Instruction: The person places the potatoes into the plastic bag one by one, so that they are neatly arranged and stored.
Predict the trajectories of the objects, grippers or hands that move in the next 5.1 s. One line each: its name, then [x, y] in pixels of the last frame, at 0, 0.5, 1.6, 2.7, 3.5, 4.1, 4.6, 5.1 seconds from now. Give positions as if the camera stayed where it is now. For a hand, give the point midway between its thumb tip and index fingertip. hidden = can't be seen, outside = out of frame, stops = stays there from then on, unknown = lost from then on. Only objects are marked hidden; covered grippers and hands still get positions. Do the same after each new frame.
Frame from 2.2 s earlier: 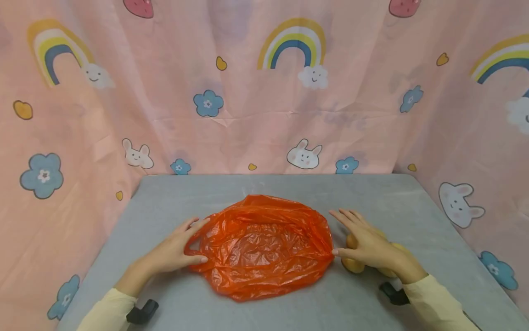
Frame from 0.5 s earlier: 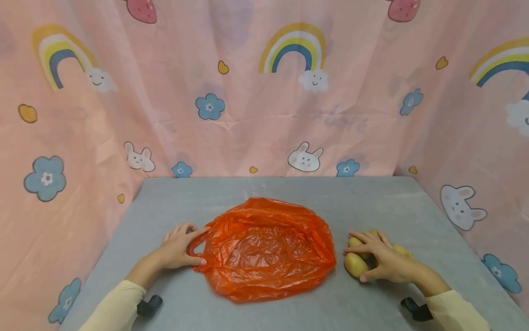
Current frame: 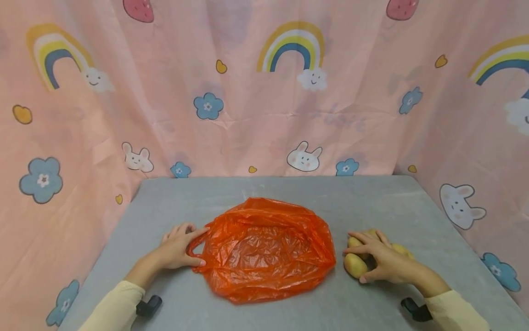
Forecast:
small yellow potato: [355, 266] [354, 263] [337, 231] [299, 226] [272, 229] [253, 228] [241, 231] [234, 232]
right hand: [355, 263] [355, 263] [341, 230] [302, 226] [276, 229] [257, 229] [246, 230] [239, 233]

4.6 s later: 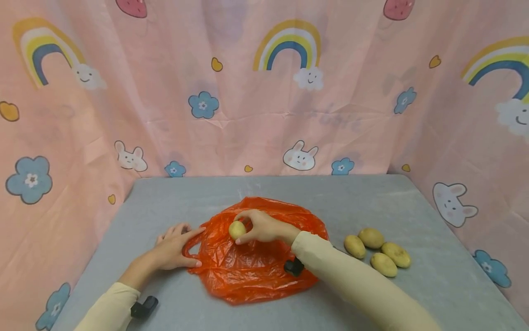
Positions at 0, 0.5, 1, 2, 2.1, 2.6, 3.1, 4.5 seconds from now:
right hand: [242, 230] [235, 233] [235, 235] [235, 236] [235, 236] [235, 235] [242, 232] [317, 214]

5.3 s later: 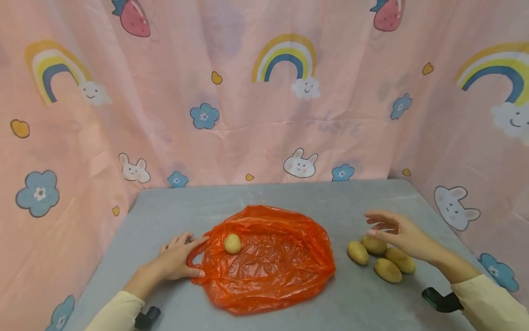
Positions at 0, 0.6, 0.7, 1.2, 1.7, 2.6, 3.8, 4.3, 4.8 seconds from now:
large oval yellow potato: [401, 260] [401, 260] [401, 260] [401, 260] [399, 257] [403, 256] [348, 237] [323, 234] [307, 236]
right hand: [372, 222] [393, 240] [395, 244] [398, 253] [398, 254] [403, 250] [351, 234] [326, 233] [310, 235]

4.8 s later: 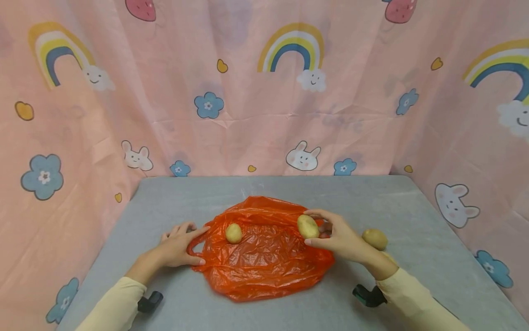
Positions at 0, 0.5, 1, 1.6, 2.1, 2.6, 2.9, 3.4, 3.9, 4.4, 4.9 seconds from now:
large oval yellow potato: [308, 227] [290, 227] [266, 227] [247, 235] [239, 249] [235, 253] [234, 254] stops
right hand: [311, 226] [292, 226] [270, 228] [250, 237] [243, 251] [238, 254] [238, 254] [241, 251] [255, 241] [279, 234] [316, 220]

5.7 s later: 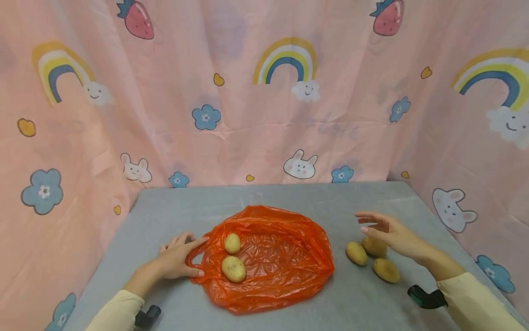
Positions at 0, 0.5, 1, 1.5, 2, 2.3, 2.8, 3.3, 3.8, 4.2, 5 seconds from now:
brownish yellow potato: [374, 246] [374, 246] [374, 246] [374, 246] [374, 246] [374, 245] [374, 245] [375, 243] [371, 230] [359, 225] [323, 229]
right hand: [363, 220] [375, 218] [381, 219] [383, 227] [377, 238] [376, 239] [375, 241] [376, 239] [373, 226] [362, 222] [326, 228]

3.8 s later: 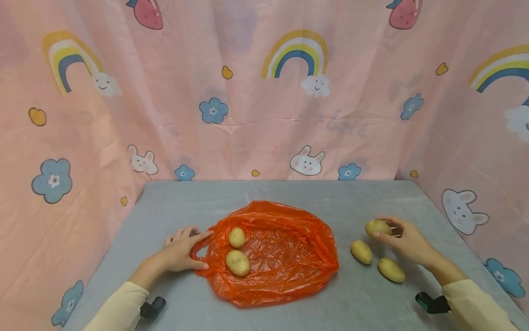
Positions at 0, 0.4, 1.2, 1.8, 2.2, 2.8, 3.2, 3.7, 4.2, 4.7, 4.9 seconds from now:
brownish yellow potato: [378, 229] [366, 223] [330, 227] [303, 234] [292, 239] [279, 242] [271, 237] [260, 234] [257, 237] stops
right hand: [379, 225] [369, 221] [332, 226] [305, 232] [294, 237] [280, 240] [272, 236] [263, 232] stops

